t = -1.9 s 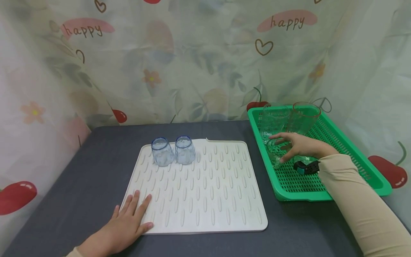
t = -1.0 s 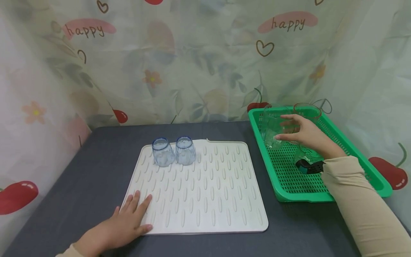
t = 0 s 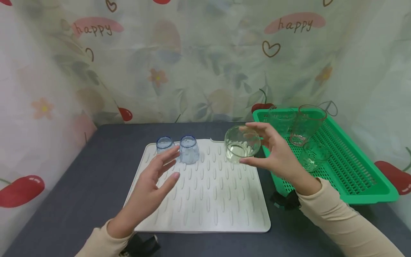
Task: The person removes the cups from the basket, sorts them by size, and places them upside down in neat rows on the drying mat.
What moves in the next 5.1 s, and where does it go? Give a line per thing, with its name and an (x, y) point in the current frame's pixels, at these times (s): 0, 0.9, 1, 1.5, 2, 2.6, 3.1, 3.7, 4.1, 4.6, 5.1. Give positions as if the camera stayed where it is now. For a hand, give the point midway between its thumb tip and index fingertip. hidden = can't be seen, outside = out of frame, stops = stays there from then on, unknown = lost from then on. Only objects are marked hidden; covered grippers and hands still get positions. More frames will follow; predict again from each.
small green glass: (241, 144) (214, 181) (214, 182) (212, 184) (211, 184) (211, 183) (209, 181) (207, 180) (209, 178) (212, 178) (218, 162)
left hand: (181, 160) (210, 178) (210, 179) (209, 183) (208, 182) (208, 181) (206, 178) (201, 177) (196, 175) (198, 181) (182, 177)
right hand: (242, 142) (215, 178) (214, 178) (213, 181) (212, 183) (212, 185) (211, 185) (213, 186) (218, 181) (224, 172) (227, 155)

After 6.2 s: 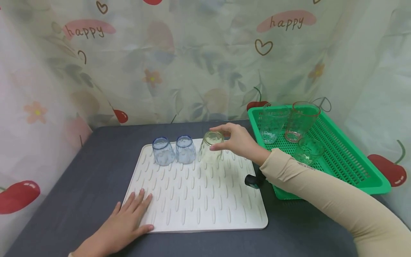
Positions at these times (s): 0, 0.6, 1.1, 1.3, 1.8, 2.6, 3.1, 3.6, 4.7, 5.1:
right hand: (210, 139) (205, 141) (205, 142) (204, 143) (203, 143) (202, 143) (203, 143) (202, 140) (279, 94) (302, 107)

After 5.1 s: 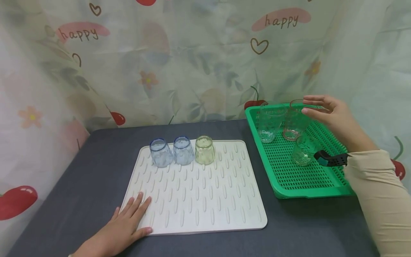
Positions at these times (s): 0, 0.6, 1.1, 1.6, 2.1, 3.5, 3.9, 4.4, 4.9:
small green glass: (306, 151) (306, 151) (306, 150) (300, 141) (289, 128) (211, 188) (209, 190) (207, 190) (206, 191)
right hand: (299, 106) (297, 135) (297, 145) (294, 134) (288, 118) (212, 184) (210, 188) (210, 188) (210, 192)

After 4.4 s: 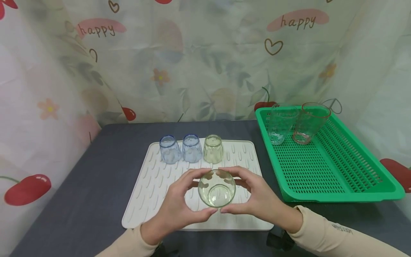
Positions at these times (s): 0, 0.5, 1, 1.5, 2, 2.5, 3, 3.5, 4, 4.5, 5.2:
small green glass: (217, 188) (216, 189) (213, 188) (216, 186) (220, 181) (229, 162) (238, 140) (240, 137) (238, 141) (238, 146) (237, 148)
left hand: (213, 186) (211, 185) (208, 184) (205, 181) (207, 182) (202, 177) (174, 173) (163, 192) (163, 203) unknown
right hand: (219, 187) (219, 191) (219, 193) (225, 189) (234, 173) (240, 153) (242, 132) (240, 128) (236, 132) (235, 136) (233, 140)

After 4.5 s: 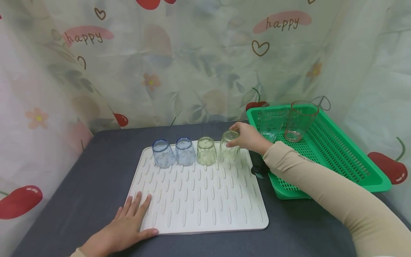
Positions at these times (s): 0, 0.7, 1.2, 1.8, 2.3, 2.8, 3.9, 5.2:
right hand: (227, 137) (225, 141) (225, 142) (225, 142) (225, 142) (225, 139) (265, 91) (273, 109)

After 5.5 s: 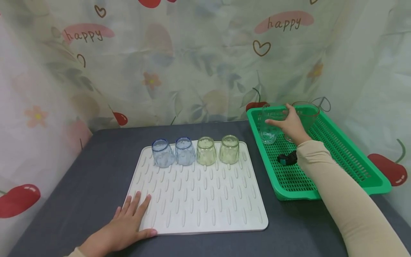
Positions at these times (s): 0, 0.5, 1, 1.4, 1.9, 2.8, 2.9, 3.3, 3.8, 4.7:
tall clear glass: (272, 126) (272, 126) (272, 128) (274, 128) (287, 112) (257, 132) (248, 139) (223, 163) (211, 183) (205, 188)
right hand: (274, 111) (275, 111) (274, 113) (275, 110) (290, 93) (262, 122) (253, 129) (225, 155) (213, 173) (206, 181)

